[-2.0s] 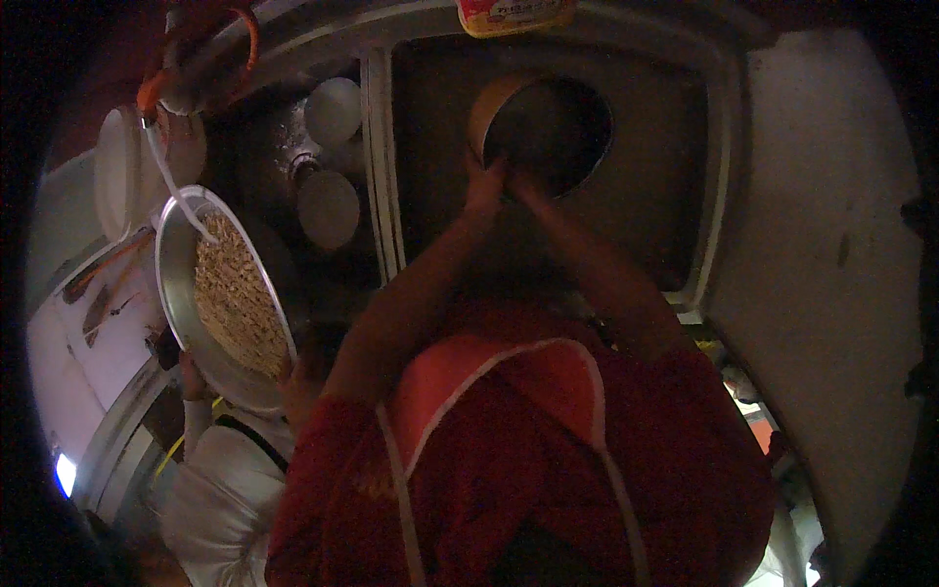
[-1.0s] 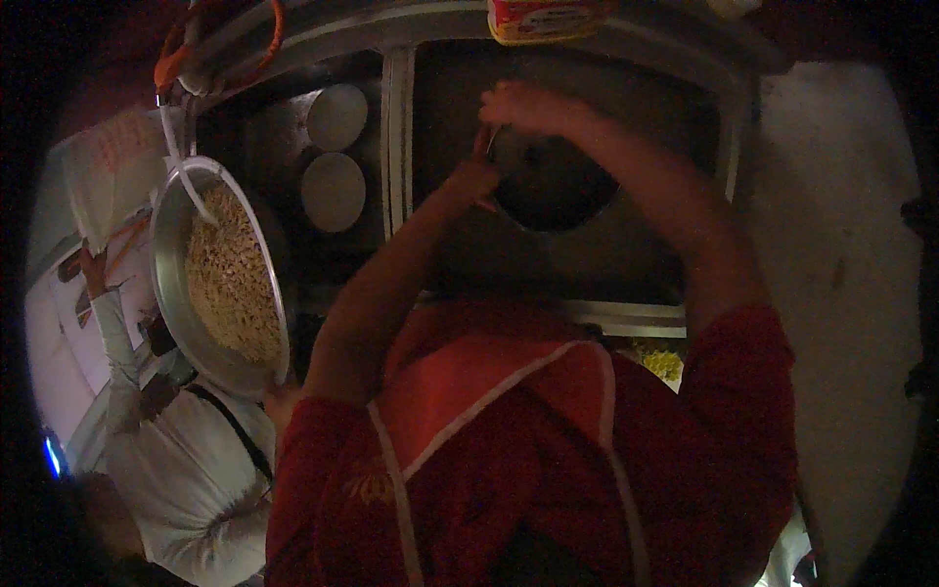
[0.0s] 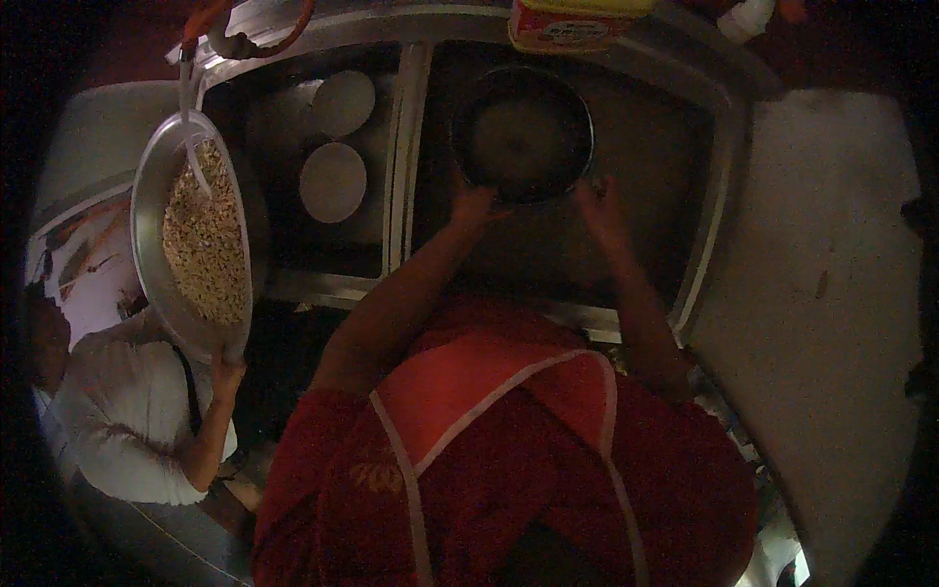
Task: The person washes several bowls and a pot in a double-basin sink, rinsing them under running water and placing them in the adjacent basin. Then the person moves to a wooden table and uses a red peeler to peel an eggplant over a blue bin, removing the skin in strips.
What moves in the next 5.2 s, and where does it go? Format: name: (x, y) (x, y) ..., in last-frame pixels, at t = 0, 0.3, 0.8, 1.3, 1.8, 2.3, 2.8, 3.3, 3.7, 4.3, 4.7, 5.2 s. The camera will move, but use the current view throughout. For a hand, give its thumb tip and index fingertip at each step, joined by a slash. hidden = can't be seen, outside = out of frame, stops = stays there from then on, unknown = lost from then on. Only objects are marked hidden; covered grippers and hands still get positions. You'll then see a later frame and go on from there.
gold pot with dark interior: (522, 135) (504, 125) (510, 124) (519, 141) (526, 143) (531, 137) (523, 156) (522, 166) (519, 138) (508, 140) (511, 125) (487, 127)
small gray scrubbing cloth: hidden hidden hidden hidden hidden (517, 187) (449, 111) (561, 117) (557, 136) (550, 164) (544, 188) (580, 146)
left hand: (509, 192)/(486, 164) (493, 191)/(474, 152) (477, 173)/(462, 156) (498, 209)/(491, 191) (497, 195)/(489, 180) (510, 212)/(509, 197) (486, 178)/(476, 153) (478, 199)/(460, 161) (491, 184)/(462, 144) (474, 188)/(466, 162) (463, 149)/(430, 115) (482, 180)/(472, 184)
right hand: (575, 189)/(588, 178) (522, 171)/(531, 152) (526, 170)/(530, 151) (492, 119)/(513, 114) (536, 144)/(542, 138) (495, 179)/(490, 171) (469, 124)/(461, 123) (549, 121)/(559, 106) (518, 192)/(532, 191) (540, 160)/(553, 159) (550, 172)/(546, 176) (574, 148)/(581, 141)

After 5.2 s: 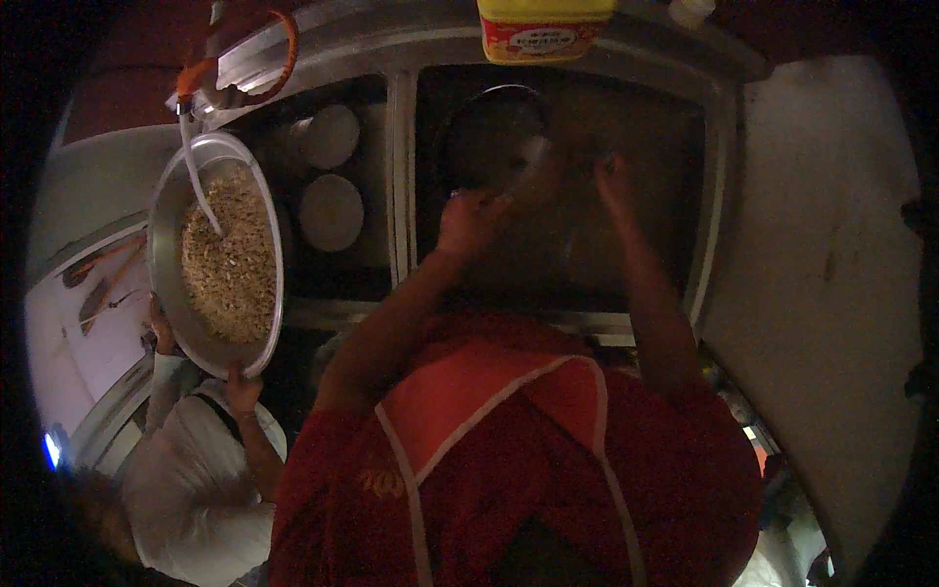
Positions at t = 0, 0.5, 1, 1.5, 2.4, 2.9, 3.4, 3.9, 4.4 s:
gold pot with dark interior: (506, 148) (487, 157) (521, 177) (535, 185) (517, 162) (526, 190) (540, 199) (504, 179) (491, 171)
small gray scrubbing cloth: (602, 158) (543, 193) (565, 113) (613, 241) (540, 146) hidden hidden hidden hidden
left hand: (504, 205)/(495, 207) (486, 192)/(468, 167) (482, 190)/(505, 202) (537, 254)/(513, 245) (498, 234)/(490, 226) (499, 246)/(472, 212) (507, 253)/(478, 207) (477, 233)/(428, 188) (465, 222)/(415, 182)
right hand: (596, 162)/(602, 153) (549, 218)/(551, 198) (554, 107)/(563, 94) (594, 246)/(607, 224) (543, 153)/(556, 145) (489, 197)/(490, 190) (519, 141)/(527, 136) (543, 179)/(553, 157) (513, 218)/(511, 200)

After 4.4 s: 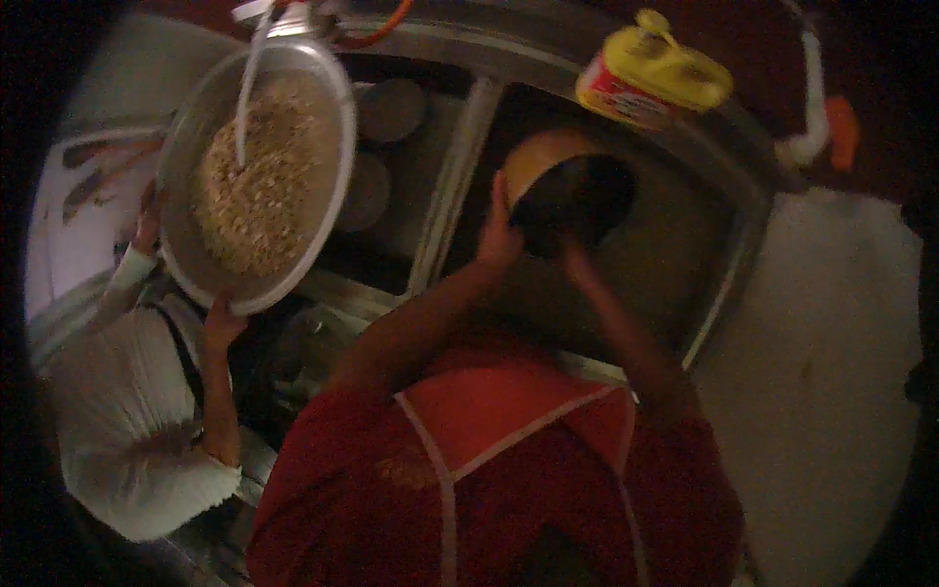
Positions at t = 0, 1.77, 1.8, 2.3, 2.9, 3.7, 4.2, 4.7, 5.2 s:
gold pot with dark interior: (568, 191) (600, 213) (599, 210) (628, 159) (634, 141) (420, 124) (414, 130) (412, 116) (412, 116)
left hand: (523, 225)/(499, 171) (553, 241)/(554, 190) (553, 231)/(547, 175) (566, 176)/(600, 121) (566, 164)/(548, 84) (388, 204)/(393, 189) (395, 172)/(405, 166) (395, 186)/(391, 157) (503, 236)/(520, 224)
right hand: (554, 238)/(557, 222) (632, 181)/(634, 165) (638, 186)/(644, 172) (651, 199)/(645, 182) (741, 205)/(738, 176) (616, 203)/(618, 183) (587, 267)/(597, 250) (603, 245)/(613, 226) (609, 323)/(632, 307)

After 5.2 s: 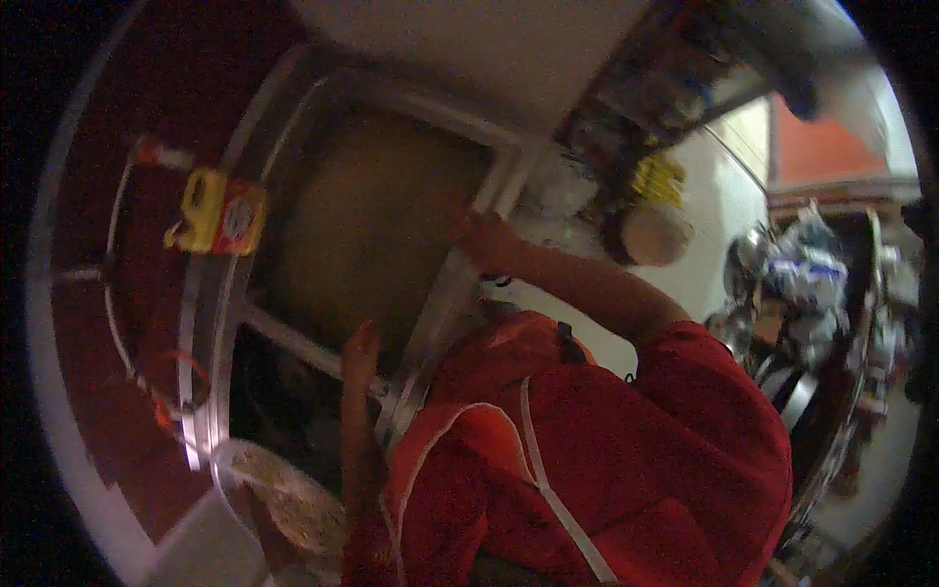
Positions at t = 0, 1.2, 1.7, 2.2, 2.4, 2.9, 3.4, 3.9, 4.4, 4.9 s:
left hand: (370, 335)/(367, 317) (604, 246)/(598, 241) (729, 224)/(725, 217) (724, 195)/(714, 192) (732, 170)/(723, 164) (749, 129)/(743, 126) (769, 122)/(764, 120) (766, 77)/(762, 77) (768, 72)/(766, 73) (752, 23)/(748, 22)
right hand: (455, 247)/(440, 224) (690, 356)/(686, 354) (707, 389)/(703, 390) (772, 312)/(771, 311) (786, 289)/(786, 289) (796, 235)/(797, 241) (815, 152)/(814, 153) (811, 146)/(810, 150) (800, 89)/(797, 84) (799, 87)/(800, 89)

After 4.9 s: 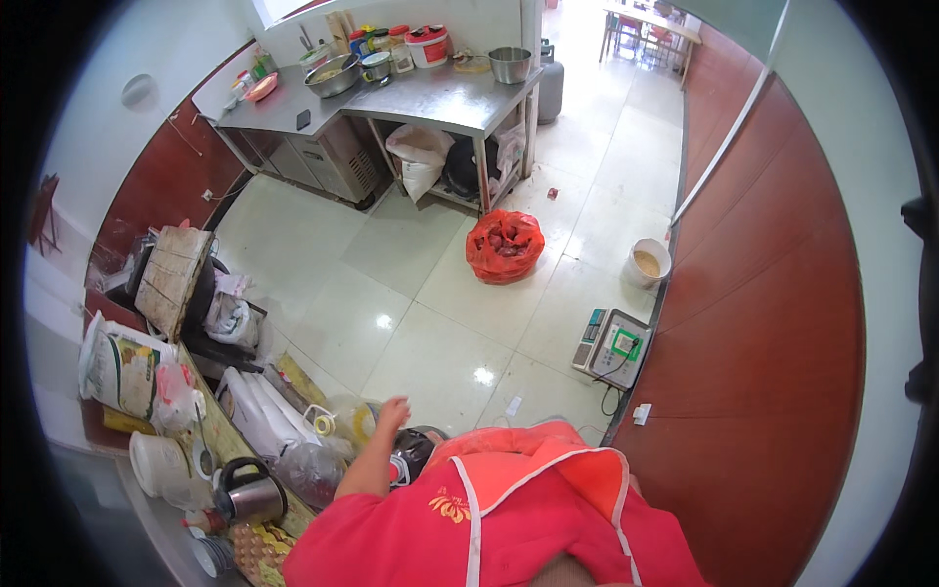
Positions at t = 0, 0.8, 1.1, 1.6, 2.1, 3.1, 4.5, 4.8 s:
left hand: (406, 406)/(408, 398) (438, 315)/(434, 313) (461, 209)/(456, 203) (471, 113)/(466, 109) (456, 59)/(444, 58) (446, 66)/(443, 67) (451, 72)/(444, 72) (442, 63)/(434, 63)
right hand: (605, 481)/(607, 484) (643, 265)/(648, 266) (642, 262)/(642, 261) (664, 204)/(661, 203) (654, 191)/(652, 192) (632, 150)/(630, 153) (635, 148)/(635, 153) (649, 131)/(648, 135)

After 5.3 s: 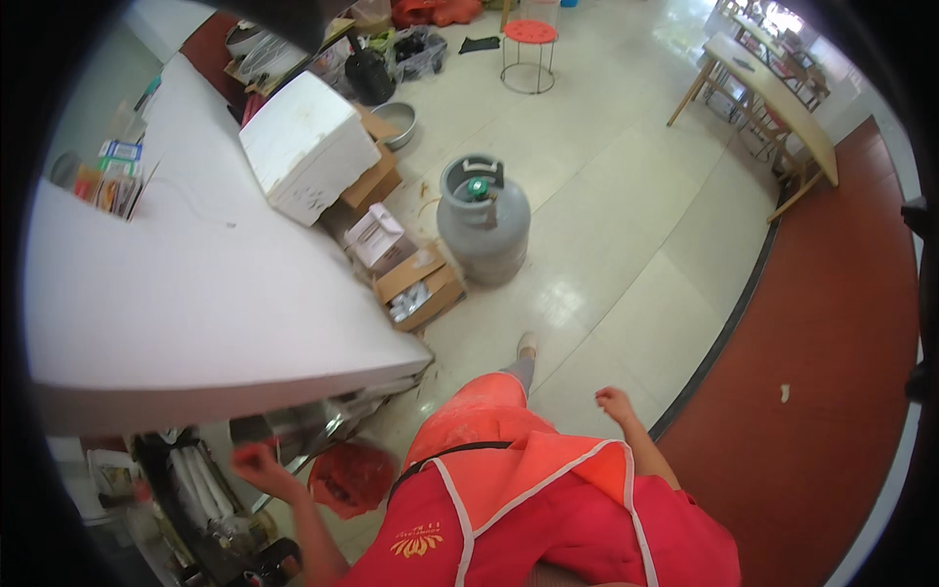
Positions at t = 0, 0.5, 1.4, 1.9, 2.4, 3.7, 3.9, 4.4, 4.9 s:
red peeler: (254, 455) (436, 221) (647, 31) (636, 4) outside outside outside outside hidden
left hand: (257, 446)/(248, 449) (446, 224)/(418, 202) (650, 32)/(650, 23) outside outside outside outside outside outside
right hand: (597, 401)/(596, 397) (677, 330)/(676, 329) (660, 38)/(658, 33) (636, 2)/(636, 2) (661, 43)/(663, 48) outside outside outside outside

